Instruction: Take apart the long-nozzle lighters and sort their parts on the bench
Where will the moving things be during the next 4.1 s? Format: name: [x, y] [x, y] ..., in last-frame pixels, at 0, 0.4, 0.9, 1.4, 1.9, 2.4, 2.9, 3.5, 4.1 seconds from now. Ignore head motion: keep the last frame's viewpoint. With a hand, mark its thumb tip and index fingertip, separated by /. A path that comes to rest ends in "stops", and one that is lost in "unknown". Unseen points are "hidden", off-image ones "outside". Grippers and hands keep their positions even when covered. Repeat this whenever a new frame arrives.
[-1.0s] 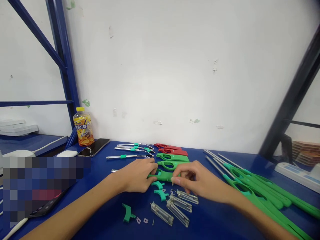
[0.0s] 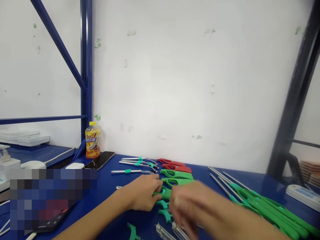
green lighter casing, cover half: [166, 193] [166, 193] [166, 193] [171, 192] [171, 191] [175, 190] stops
green lighter casing, base half: [166, 197] [166, 197] [166, 197] [171, 196] [171, 196] [175, 195] stops
small screwdriver: hidden [192, 185] [192, 187] [184, 175] [187, 176] stops
right hand: [176, 198]/[168, 220] [204, 184]/[197, 188] [198, 182]/[193, 184] [179, 172]/[179, 165] [190, 162]/[188, 160] [193, 159]/[189, 158] [192, 159]/[189, 158] [192, 160]/[189, 160] [192, 159]/[188, 161]

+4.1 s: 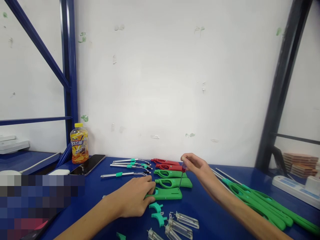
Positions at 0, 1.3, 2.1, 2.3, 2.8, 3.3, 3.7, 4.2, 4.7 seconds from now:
green lighter casing, cover half: [167, 193] [167, 193] [167, 193] [167, 192] [167, 194] [168, 193] [168, 193] [167, 194] [171, 179]
green lighter casing, base half: [167, 198] [167, 198] [167, 197] [167, 197] [167, 198] [168, 198] [168, 198] [167, 198] [169, 185]
small screwdriver: [182, 177] [182, 177] [195, 178] [198, 178] [207, 178] [207, 178] [207, 178] [207, 178] hidden
metal lighter nozzle with wires: hidden hidden hidden hidden [107, 195] [108, 195] [109, 194] [108, 194] [123, 170]
left hand: [154, 199]/[149, 198] [154, 199]/[149, 198] [154, 199]/[150, 198] [154, 199]/[150, 198] [154, 199]/[150, 199] [154, 199]/[151, 199] [154, 199]/[150, 199] [155, 199]/[151, 199] [156, 181]/[155, 181]
right hand: [185, 158]/[181, 160] [183, 160]/[179, 161] [183, 163]/[178, 166] [180, 179]/[178, 184] [181, 192]/[180, 191] [179, 188]/[180, 191] [178, 180]/[179, 185] [173, 188]/[175, 196] [173, 182]/[179, 191]

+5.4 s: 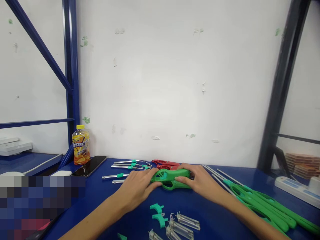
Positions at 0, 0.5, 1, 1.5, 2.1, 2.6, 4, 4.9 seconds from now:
green lighter casing, cover half: [171, 175] [172, 178] [172, 179] [171, 180] [170, 179] [171, 176] [181, 166] [192, 162]
green lighter casing, base half: [171, 185] [171, 186] [171, 187] [170, 187] [170, 187] [170, 185] [173, 194] [173, 199]
metal lighter nozzle with wires: [119, 181] [121, 182] [121, 184] [120, 183] [119, 185] [119, 187] [119, 190] [117, 195]
teal lighter trigger: [163, 177] hidden hidden hidden hidden hidden [163, 190] [163, 195]
left hand: [160, 183]/[160, 172] [157, 184]/[160, 181] [155, 183]/[158, 186] [156, 183]/[158, 184] [156, 182]/[158, 183] [157, 181]/[161, 168] [156, 184]/[159, 185] [156, 188]/[158, 192]
right hand: [176, 177]/[175, 175] [175, 181]/[174, 181] [175, 183]/[174, 180] [175, 183]/[173, 185] [175, 180]/[174, 185] [176, 178]/[175, 178] [183, 162]/[184, 174] [199, 165]/[195, 163]

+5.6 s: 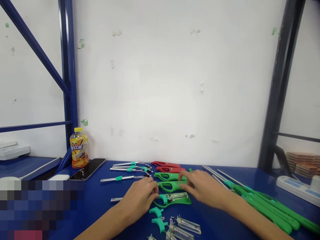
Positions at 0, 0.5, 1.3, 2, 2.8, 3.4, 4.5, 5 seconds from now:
teal lighter trigger: [162, 199] [163, 199] [163, 199] [163, 199] [163, 198] [157, 204] [150, 225] [150, 225]
left hand: [157, 195]/[157, 197] [157, 194]/[157, 197] [156, 193]/[157, 196] [156, 192]/[157, 196] [156, 191]/[158, 195] [157, 192]/[156, 200] [159, 189]/[164, 191] [160, 193]/[167, 190]
right hand: [182, 184]/[182, 183] [180, 200]/[180, 195] [179, 201]/[180, 196] [180, 201]/[180, 196] [179, 200]/[180, 196] [178, 199]/[180, 198] [178, 194]/[181, 195] [176, 196]/[178, 196]

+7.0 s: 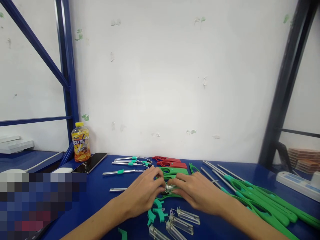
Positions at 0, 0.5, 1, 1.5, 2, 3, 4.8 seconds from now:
green lighter casing, cover half: [194, 169] [194, 169] [194, 169] [194, 169] [194, 169] [194, 169] [199, 178]
metal lighter nozzle with wires: [120, 189] [120, 190] [122, 190] [119, 189] [140, 179] hidden [120, 174]
clear lighter fuel tank: [171, 188] [177, 190] [191, 208] stops
left hand: [162, 186]/[165, 191] [164, 189]/[165, 195] [164, 194]/[170, 197] [143, 193]/[156, 185] [150, 179]/[156, 181] unknown
right hand: [175, 190]/[171, 187] [178, 195]/[175, 193] [181, 192]/[186, 196] [183, 196]/[182, 192] [186, 193]/[187, 194] [190, 190]/[188, 192] [207, 178]/[205, 179]

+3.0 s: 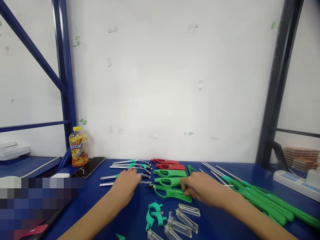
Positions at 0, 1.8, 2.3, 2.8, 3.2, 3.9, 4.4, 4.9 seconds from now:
green lighter casing, cover half: [193, 171] [197, 179] [199, 179] [187, 175] [175, 171] [173, 181] [172, 188] [171, 190]
right hand: [188, 192]/[187, 194] [205, 179]/[204, 180] [198, 177]/[203, 180] unknown

